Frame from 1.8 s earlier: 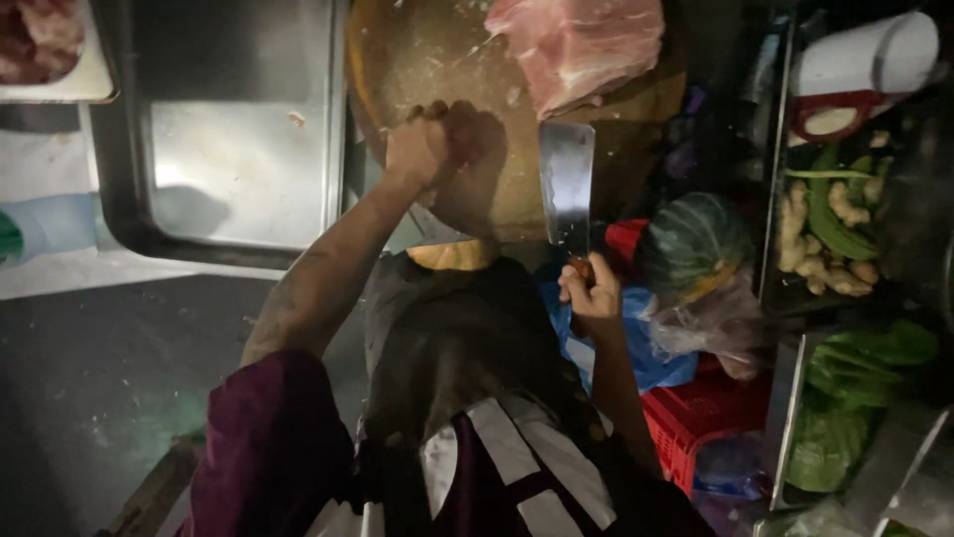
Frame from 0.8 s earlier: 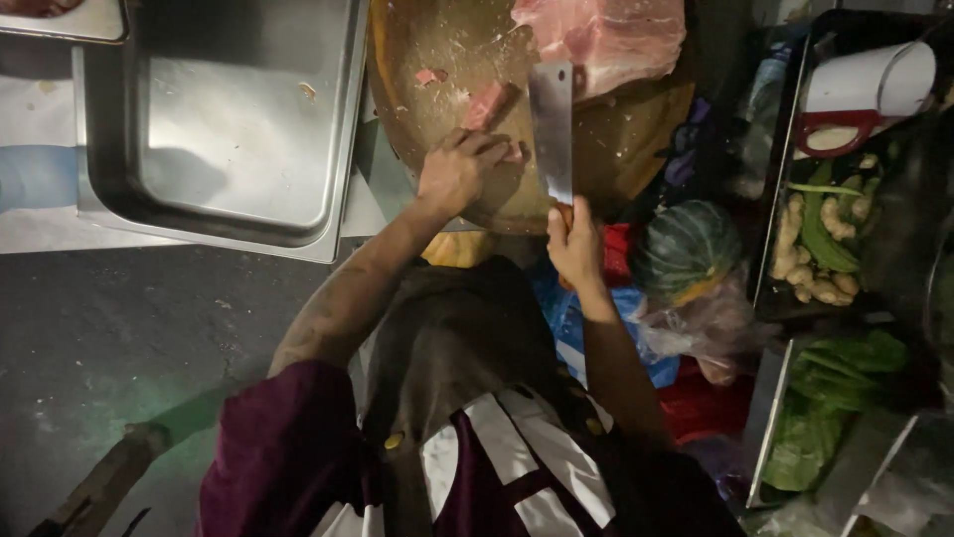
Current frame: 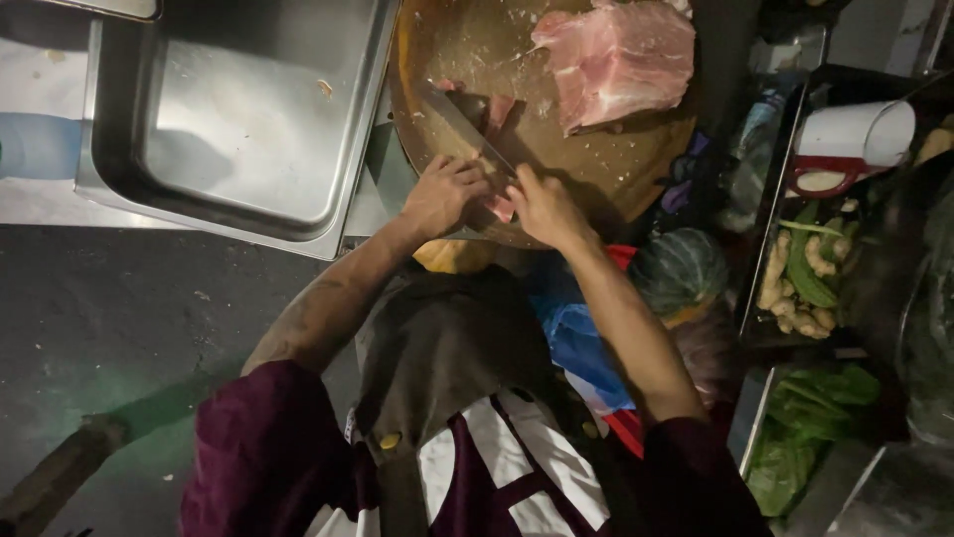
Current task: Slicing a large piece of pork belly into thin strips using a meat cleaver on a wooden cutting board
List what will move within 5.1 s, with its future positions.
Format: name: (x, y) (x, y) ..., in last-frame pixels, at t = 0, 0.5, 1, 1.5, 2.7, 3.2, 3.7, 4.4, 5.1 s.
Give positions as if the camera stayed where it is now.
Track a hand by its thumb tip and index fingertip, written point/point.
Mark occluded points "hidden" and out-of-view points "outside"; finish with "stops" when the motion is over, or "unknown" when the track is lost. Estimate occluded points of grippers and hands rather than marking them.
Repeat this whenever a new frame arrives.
meat cleaver: (470, 134) (549, 99) (534, 87) (568, 77) (530, 185) (564, 158) (564, 155) (615, 57) (624, 48)
small pork pieces: (496, 204) (502, 165) (499, 158) (500, 154) (494, 78) (502, 110) (509, 111) (503, 134) (502, 141)
left hand: (489, 200)/(484, 195) (493, 174)/(488, 165) (484, 178)/(480, 178) (479, 174)/(473, 178) (484, 86)/(496, 54) (505, 114)/(495, 89) (512, 117)/(513, 85) (490, 156)/(491, 148) (483, 166)/(481, 165)
right hand: (510, 193)/(517, 176) (565, 175)/(572, 166) (541, 178)/(551, 182) (544, 178)/(554, 179) (561, 246)/(574, 243) (570, 214)/(574, 220) (566, 217)/(576, 220) (564, 173)/(578, 166) (577, 159)/(578, 166)

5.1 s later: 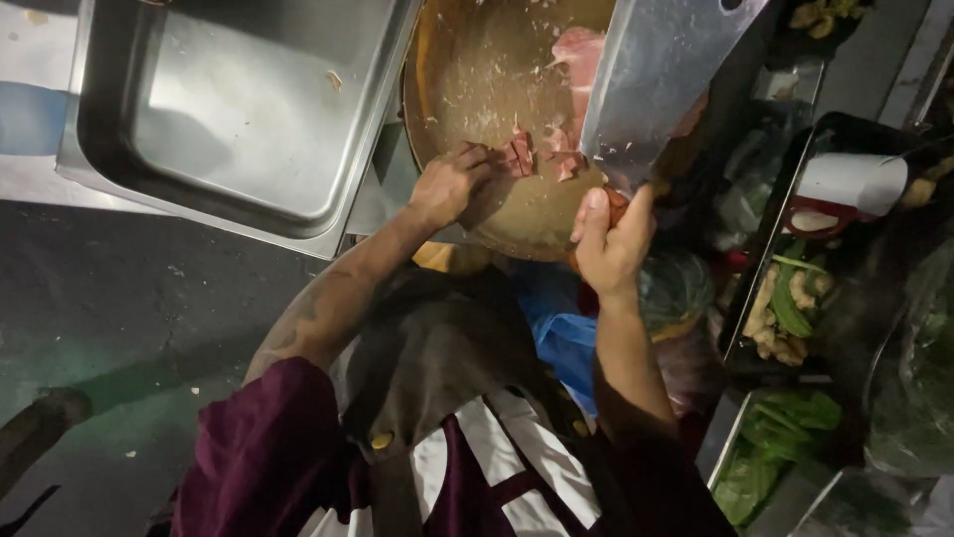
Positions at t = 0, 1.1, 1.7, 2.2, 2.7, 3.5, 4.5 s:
meat cleaver: (656, 90) (605, 92) (596, 116) (543, 139) (585, 226) (559, 181) (689, 194)
small pork pieces: (514, 155) (506, 160) (506, 156) (497, 161) (567, 184) (487, 94) hidden
left hand: (492, 179)/(490, 177) (490, 177)/(485, 176) (475, 169)/(470, 155) (493, 162)/(491, 147) (565, 210)/(587, 142) (468, 50)/(484, 57) (587, 55)/outside
right hand: (597, 193)/(596, 198) (554, 187)/(566, 177) (575, 210)/(580, 212) (535, 226)/(548, 208) (554, 272)/(561, 267) (523, 255)/(533, 255) (633, 244)/(641, 246)

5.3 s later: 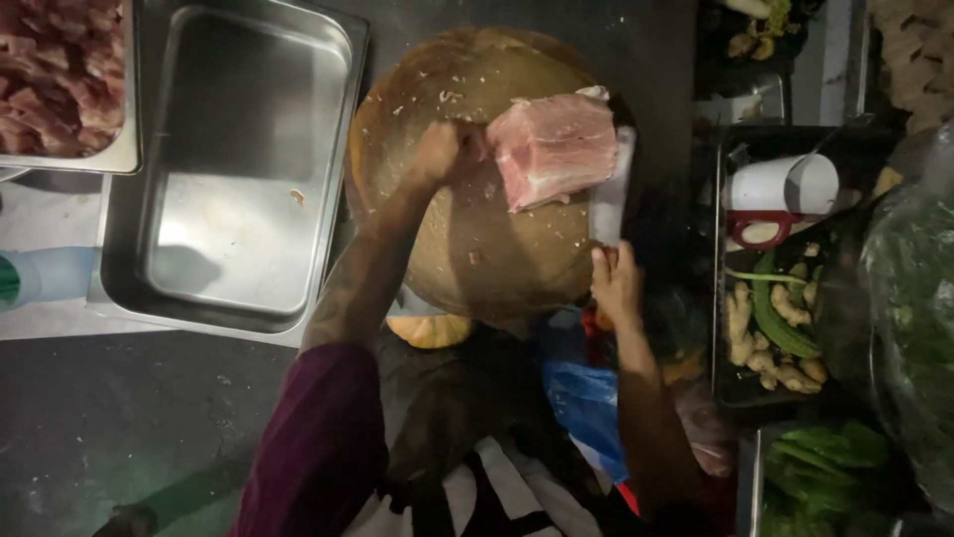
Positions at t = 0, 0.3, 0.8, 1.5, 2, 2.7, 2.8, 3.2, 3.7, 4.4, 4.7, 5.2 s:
meat cleaver: (611, 194) (625, 225) (590, 240) (586, 177) (525, 207) (411, 180) (425, 189) (433, 207) (500, 256) (525, 233) (470, 174) (502, 223)
large block of pork belly: (555, 148) (555, 142) (558, 143) (518, 151) (438, 168) (446, 167) (440, 169) (438, 166) (437, 164) (482, 126) stops
fatty strip of pork: hidden hidden hidden hidden hidden (420, 198) (417, 203) (405, 198) (410, 211) (460, 184) (442, 174) (417, 187)
left hand: (476, 147)/(477, 145) (461, 155)/(460, 134) (484, 151)/(504, 120) (475, 202)/(472, 197) (440, 216)/(412, 188) (436, 219)/(428, 215) (427, 216)/(421, 217) (415, 217)/(410, 220) (378, 209)/(362, 202) (431, 172)/(431, 160) (431, 177)/(439, 172) (388, 195)/(386, 193)
right hand: (599, 248)/(608, 247) (575, 284)/(584, 288) (572, 293)/(572, 299) (569, 243)/(573, 244) (531, 287)/(546, 299) (445, 246)/(455, 227) (458, 259)/(468, 242) (464, 264)/(478, 254) (535, 311)/(545, 298) (543, 290)/(558, 298) (492, 235)/(502, 230) (522, 284)/(535, 273)

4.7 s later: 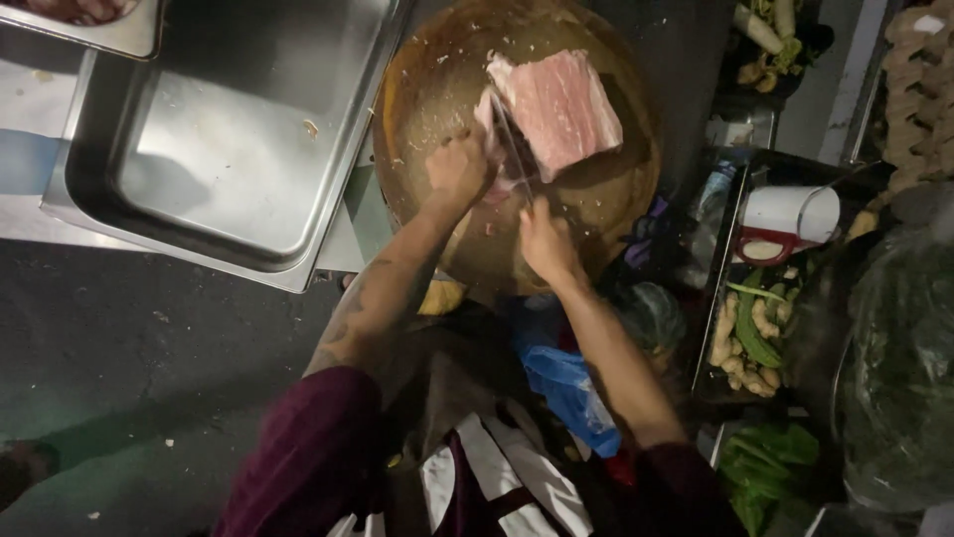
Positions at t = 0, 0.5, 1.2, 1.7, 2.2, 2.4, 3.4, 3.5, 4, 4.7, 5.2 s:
meat cleaver: (514, 152) (534, 207) (471, 101) (495, 221) (516, 202) (522, 219) (463, 183) (471, 209) (467, 175) (501, 189) (484, 138)
fatty strip of pork: (490, 146) (455, 155) (440, 180) (459, 172) (478, 207) (477, 210) (439, 207) (445, 224) (451, 201) (459, 206) (449, 188)
left hand: (480, 148)/(486, 143) (425, 156)/(420, 154) (444, 188)/(435, 173) (467, 192)/(461, 170) (468, 217)/(457, 202) (469, 204)/(445, 185) (453, 225)/(454, 203) (454, 217)/(447, 200) (458, 201)/(455, 199) (439, 218)/(437, 204) (433, 224)/(432, 203)
right hand: (525, 218)/(534, 214) (545, 270)/(556, 261) (485, 178)/(494, 164) (506, 282)/(516, 283) (516, 279)/(523, 277) (514, 293)/(521, 287) (466, 262)/(481, 247) (469, 277)/(483, 266) (471, 247)/(484, 238) (497, 258)/(509, 255) (484, 224)/(491, 229)

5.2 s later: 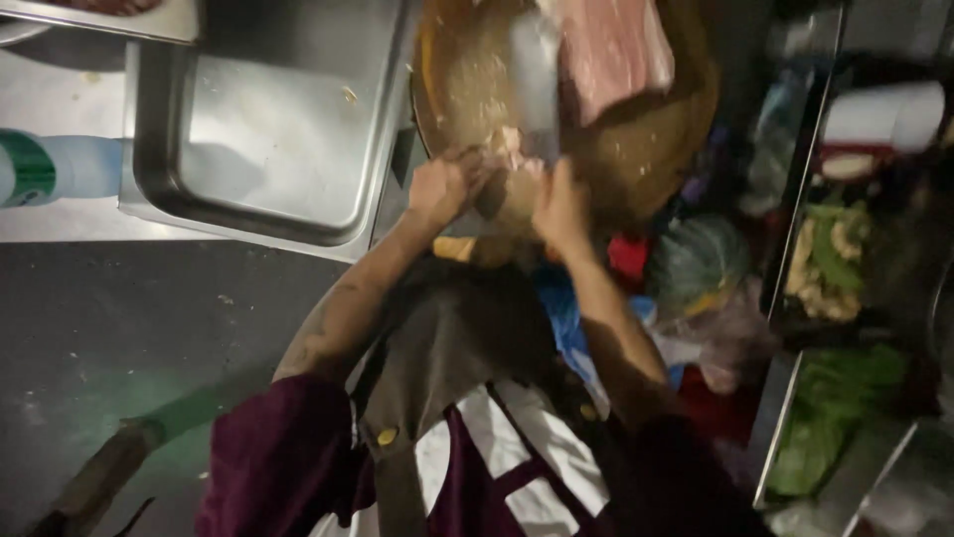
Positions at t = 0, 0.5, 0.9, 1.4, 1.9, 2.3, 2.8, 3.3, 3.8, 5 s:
meat cleaver: (537, 92) (521, 136) (630, 88) (525, 168) (582, 95) (501, 110) (640, 129) (558, 189) (558, 188) (537, 156)
fatty strip of pork: (507, 151) (496, 174) (529, 162) (551, 176) (525, 162) (514, 166) (562, 168) (510, 166) hidden hidden
left hand: (488, 190)/(484, 168) (492, 182)/(489, 162) (487, 177)/(485, 161) (499, 159)/(494, 148) (439, 151)/(435, 134) (500, 164)/(495, 152) (539, 171)/(544, 154) (510, 167)/(505, 148) outside (496, 178)/(485, 144)
right hand: (542, 184)/(550, 189) (532, 205)/(543, 205) (583, 183)/(598, 173) (538, 227)/(551, 219) (559, 187)/(571, 187) (516, 183)/(529, 171) (624, 215)/(621, 217) (566, 240)/(576, 242) (564, 249)/(574, 251) (546, 221)/(558, 213)

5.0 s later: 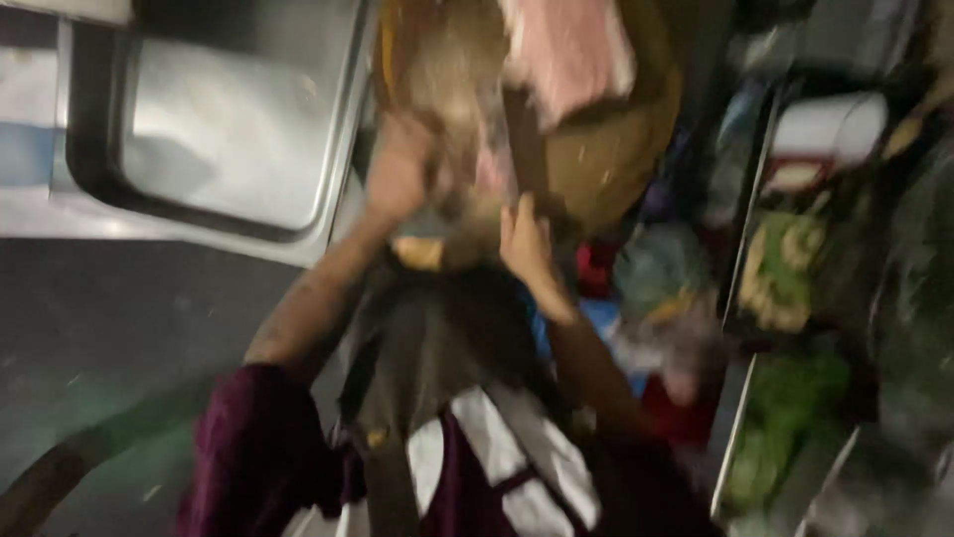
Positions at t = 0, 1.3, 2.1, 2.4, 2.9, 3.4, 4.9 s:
meat cleaver: (499, 142) (585, 89) (476, 94) (494, 126) (464, 112) (489, 155) (525, 128)
pink slice of pork: (486, 161) (490, 151) (467, 160) (472, 157) (454, 163) (469, 165) (485, 169)
left hand: (456, 163)/(443, 126) (475, 157)/(467, 128) (468, 167)/(462, 143) (472, 156)/(467, 142) (446, 164)/(445, 136) (469, 163)/(472, 142) (427, 181)/(409, 138)
right hand: (509, 207)/(521, 201) (559, 192)/(573, 187) (489, 174)/(504, 165) (510, 194)/(522, 194) (479, 185)/(496, 169) (504, 223)/(520, 210) (522, 221)/(531, 215)

